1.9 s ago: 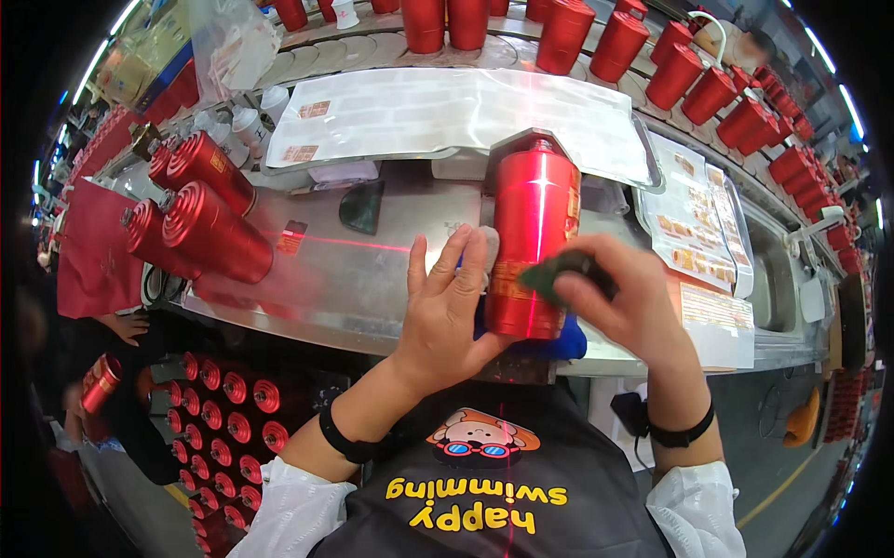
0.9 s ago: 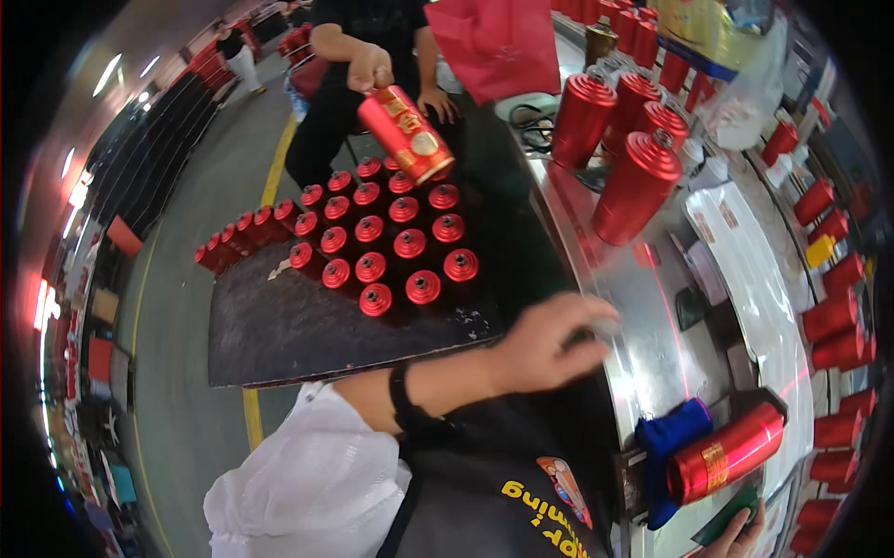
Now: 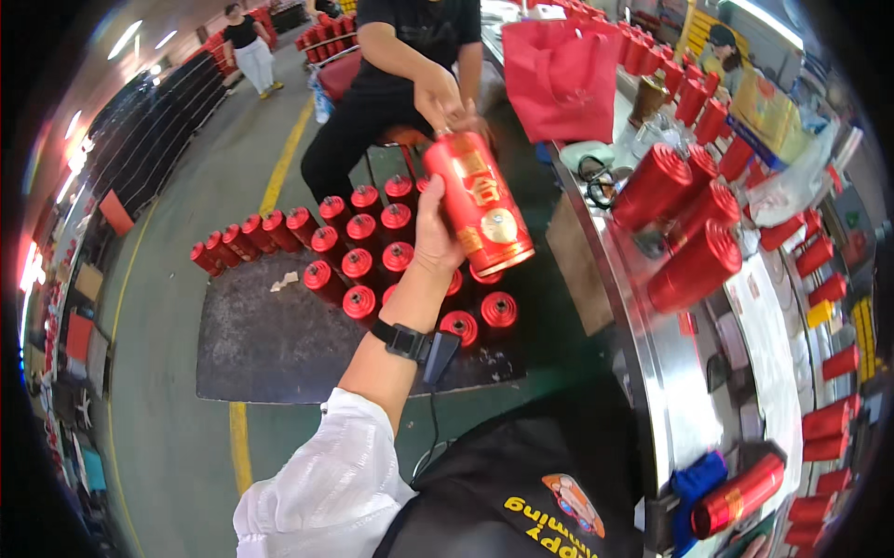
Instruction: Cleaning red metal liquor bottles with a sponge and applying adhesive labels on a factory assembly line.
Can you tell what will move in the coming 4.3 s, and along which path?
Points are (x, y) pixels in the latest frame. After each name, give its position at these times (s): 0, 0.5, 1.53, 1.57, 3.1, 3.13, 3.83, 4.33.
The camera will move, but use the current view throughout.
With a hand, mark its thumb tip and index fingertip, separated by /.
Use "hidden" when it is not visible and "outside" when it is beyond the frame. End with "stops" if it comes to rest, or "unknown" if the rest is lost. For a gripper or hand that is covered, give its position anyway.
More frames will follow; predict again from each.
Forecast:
red metal liquor bottle with gold lettering: (478, 201) (566, 338) (610, 400) (609, 400) (597, 438) (597, 440) (581, 470) (581, 468)
dark green scraper pad: (723, 550) (721, 553) (701, 550) (701, 550) (635, 497) (637, 496) (580, 511) (585, 529)
left hand: (436, 178)/(473, 169) (534, 284)/(604, 302) (624, 363)/(634, 369) (624, 363)/(634, 370) (598, 385)/(631, 415) (598, 386)/(630, 416) (586, 425)/(604, 451) (584, 425)/(603, 450)
right hand: (761, 531)/(767, 523) (738, 549)/(748, 537) (715, 545)/(724, 540) (715, 545)/(724, 539) (632, 499)/(651, 482) (629, 497)/(650, 483) (575, 516)/(588, 507) (576, 531)/(590, 523)

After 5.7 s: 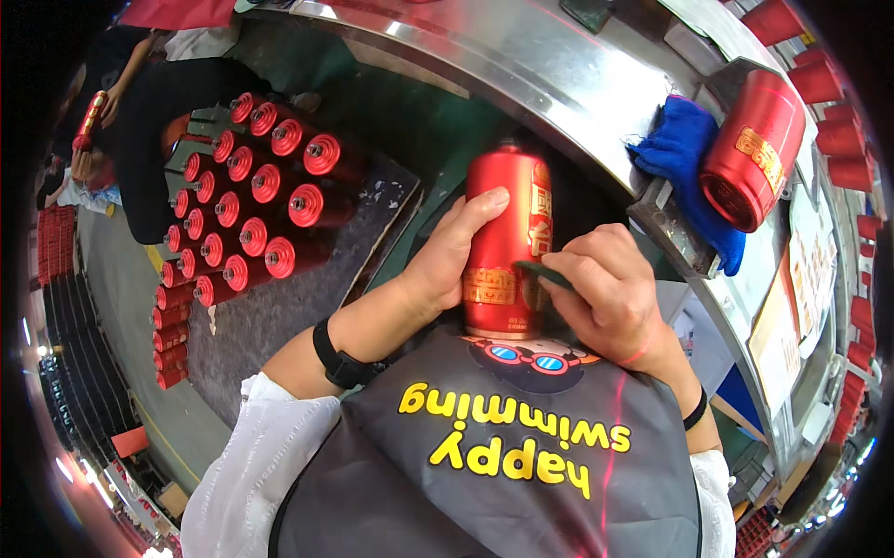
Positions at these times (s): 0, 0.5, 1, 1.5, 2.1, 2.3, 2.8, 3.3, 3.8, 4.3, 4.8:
red metal liquor bottle with gold lettering: (507, 243) (495, 249) (466, 268) (481, 266) (485, 264) (496, 255) (491, 262) (475, 253) (462, 263) (458, 266) (451, 268)
left hand: (503, 192)/(527, 201) (463, 194)/(518, 206) (403, 239)/(453, 215) (469, 324)/(438, 230) (455, 325)/(430, 239) (427, 343)/(431, 295) (449, 355)/(460, 300) (437, 336)/(422, 258) (455, 359)/(457, 356) (448, 343)/(444, 338) (406, 194)/(444, 193)
right hand: (555, 286)/(553, 268) (550, 178)/(528, 161) (460, 144)/(431, 183) (486, 148)/(459, 180) (497, 149)/(468, 183) (500, 150)/(471, 185) (488, 155)/(478, 185) (463, 154)/(469, 179) (446, 174)/(448, 188) (444, 173)/(448, 184) (439, 164)/(437, 172)

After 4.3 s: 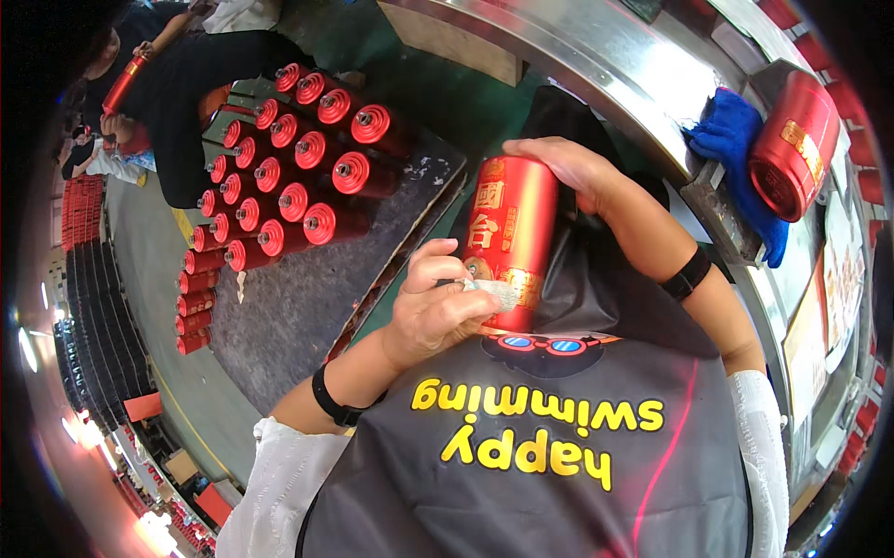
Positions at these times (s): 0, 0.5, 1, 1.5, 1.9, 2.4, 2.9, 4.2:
red metal liquor bottle with gold lettering: (508, 240) (503, 239) (480, 229) (478, 232) (480, 234) (486, 237) stops
dark green scraper pad: hidden hidden hidden (561, 298) (548, 258) (552, 277) (543, 281) (555, 284)
left hand: (497, 312)/(496, 304) (467, 156)/(501, 163) (438, 157)/(487, 155) (432, 167)/(475, 170) (438, 165)/(480, 167) (446, 168)/(494, 176) (453, 169)/(495, 176) (459, 174)/(500, 185)
right hand: (502, 144)/(502, 158) (500, 133)/(494, 144) (530, 269)/(486, 190) (546, 315)/(538, 261) (536, 281)/(540, 261) (535, 290)/(530, 268) (526, 294)/(522, 276) (539, 302)/(533, 279)

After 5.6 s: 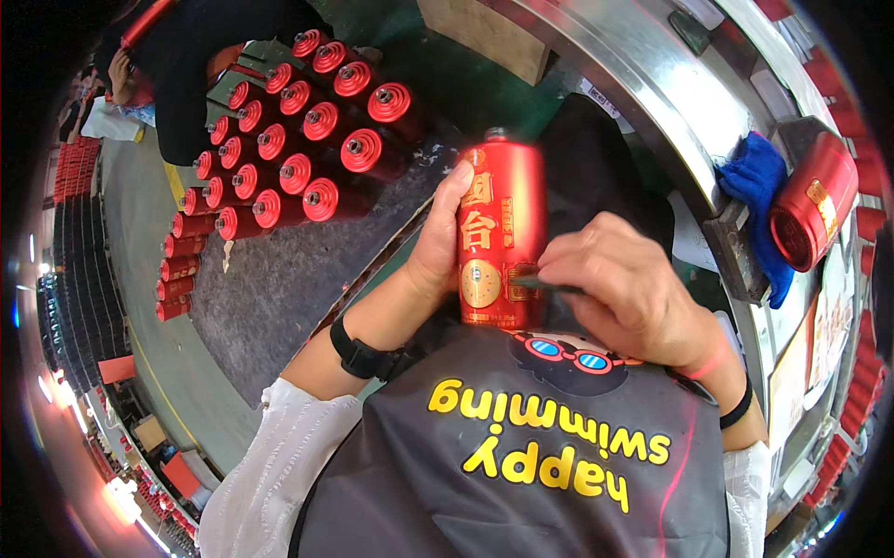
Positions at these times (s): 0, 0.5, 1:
dark green scraper pad: (548, 285) (522, 319) hidden
left hand: (466, 159)/(508, 168) (477, 168)/(519, 187) (460, 167)/(509, 175)
right hand: (570, 294)/(556, 275) (557, 344)/(546, 328) (519, 303)/(537, 219)

